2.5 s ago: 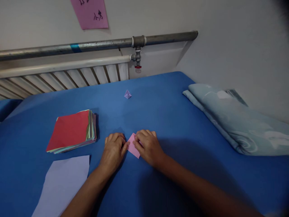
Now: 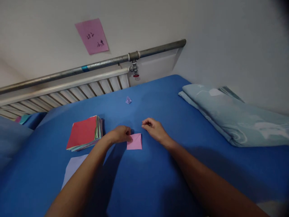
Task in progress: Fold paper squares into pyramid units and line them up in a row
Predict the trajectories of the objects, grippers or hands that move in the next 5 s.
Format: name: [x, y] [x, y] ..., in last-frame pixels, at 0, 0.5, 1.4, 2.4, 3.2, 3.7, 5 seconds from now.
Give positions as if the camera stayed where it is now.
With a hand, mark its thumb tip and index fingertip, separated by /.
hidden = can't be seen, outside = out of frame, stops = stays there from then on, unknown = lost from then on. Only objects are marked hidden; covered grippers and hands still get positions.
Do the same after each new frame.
pink folded paper: [135, 142] [130, 129] [133, 136] [129, 141] [132, 152] [132, 147] [133, 147]
left hand: [132, 140]/[129, 137] [130, 132]/[127, 135] [129, 133]/[127, 137] [125, 138]/[127, 140] [126, 157]/[129, 153] [126, 151]/[127, 151] [127, 147]/[124, 151]
right hand: [143, 125]/[142, 125] [130, 132]/[130, 133] [135, 135]/[135, 138] [132, 139]/[130, 140] [139, 155]/[136, 154] [139, 149]/[139, 151] [140, 147]/[141, 151]

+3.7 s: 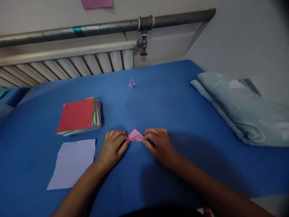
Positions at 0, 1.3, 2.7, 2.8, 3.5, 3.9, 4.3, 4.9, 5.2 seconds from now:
left hand: [129, 140]/[129, 140] [129, 136]/[126, 139] [129, 135]/[126, 139] [129, 136]/[127, 137] [130, 139]/[136, 131] [121, 139]/[132, 132] [136, 149]/[135, 137] [136, 147]/[136, 137] [134, 142]/[135, 138]
right hand: [144, 138]/[143, 141] [144, 136]/[145, 141] [143, 141]/[134, 138] [143, 141]/[133, 137] [144, 141]/[132, 139] [143, 142]/[133, 139] [143, 143]/[134, 140] [157, 145]/[145, 140] [142, 131]/[136, 129]

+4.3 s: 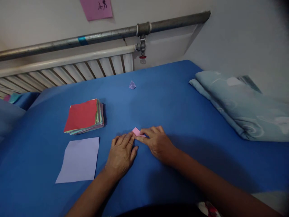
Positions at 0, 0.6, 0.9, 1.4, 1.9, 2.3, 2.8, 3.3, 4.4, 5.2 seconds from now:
left hand: [137, 146]/[136, 135] [137, 144]/[137, 135] [135, 140]/[136, 136] [136, 137]/[137, 133] [137, 137]/[136, 134] [136, 135]/[137, 133] [137, 133]/[138, 133] [136, 132]/[137, 134] [135, 131]/[136, 131] [132, 133]/[132, 136]
right hand: [143, 140]/[135, 137] [157, 142]/[146, 138] [142, 129]/[137, 127] [144, 117]/[140, 116] [144, 117]/[140, 116] [144, 117]/[140, 117] [145, 118]/[141, 118] [143, 130]/[142, 126] [140, 128]/[137, 126] [141, 130]/[137, 126]

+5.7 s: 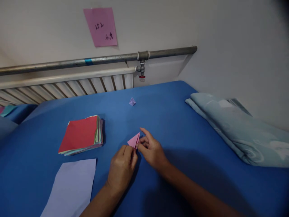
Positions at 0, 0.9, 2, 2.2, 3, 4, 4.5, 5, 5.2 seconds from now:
pink folded paper: [135, 141] [133, 142] [131, 145] [130, 144] [134, 151] [133, 151] [134, 149] [133, 148] [131, 153]
left hand: [133, 150]/[134, 154] [131, 147]/[131, 151] [125, 147]/[127, 145] [124, 147]/[127, 145] [133, 149]/[128, 142] [137, 154]/[134, 158] [139, 154]/[134, 161] [134, 154]/[128, 164] [124, 153]/[124, 155]
right hand: [138, 143]/[138, 128] [134, 143]/[132, 140] [137, 143]/[132, 142] [138, 144]/[133, 146] [135, 143]/[132, 146] [134, 144]/[133, 147] [136, 140]/[136, 144] [135, 140]/[135, 145] [132, 142]/[132, 147]

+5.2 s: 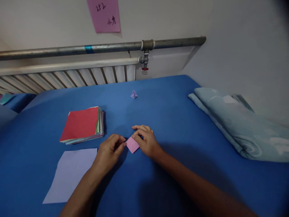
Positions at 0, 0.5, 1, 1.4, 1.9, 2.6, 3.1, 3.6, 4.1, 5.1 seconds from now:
pink folded paper: [132, 144] [139, 143] [137, 151] [137, 154] stops
left hand: [125, 144]/[125, 146] [133, 144]/[137, 144] [132, 153]/[136, 154] [134, 162]/[138, 158] [132, 162]/[135, 155] [131, 158]/[135, 155] [133, 158]/[140, 150] [132, 158]/[140, 151] [135, 156]/[138, 155] [134, 150]/[135, 150]
right hand: [134, 134]/[133, 139] [137, 131]/[137, 138] [143, 143]/[140, 143] [143, 160]/[136, 155] [142, 159]/[135, 155] [142, 156]/[138, 156] [141, 157]/[138, 157] [141, 155]/[139, 157] [143, 153]/[141, 156] [142, 150]/[141, 153]

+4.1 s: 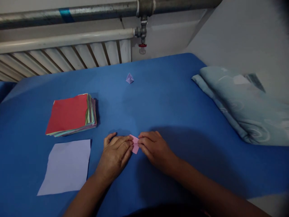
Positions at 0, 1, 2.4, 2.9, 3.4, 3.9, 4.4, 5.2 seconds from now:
pink folded paper: [135, 144] [135, 144] [134, 144] [134, 144] [133, 146] [137, 132] [136, 137] [137, 146]
left hand: [131, 146]/[135, 144] [130, 140]/[132, 139] [129, 141]/[131, 138] [123, 155]/[131, 146] [132, 140]/[135, 137] [136, 130]/[129, 133] [132, 134]/[132, 131] [132, 151]/[137, 147]
right hand: [140, 143]/[138, 145] [140, 139]/[138, 142] [138, 138]/[141, 140] [140, 138]/[143, 139] [141, 138]/[143, 137] [144, 132]/[140, 129] [138, 137]/[141, 143] [142, 149]/[135, 145]

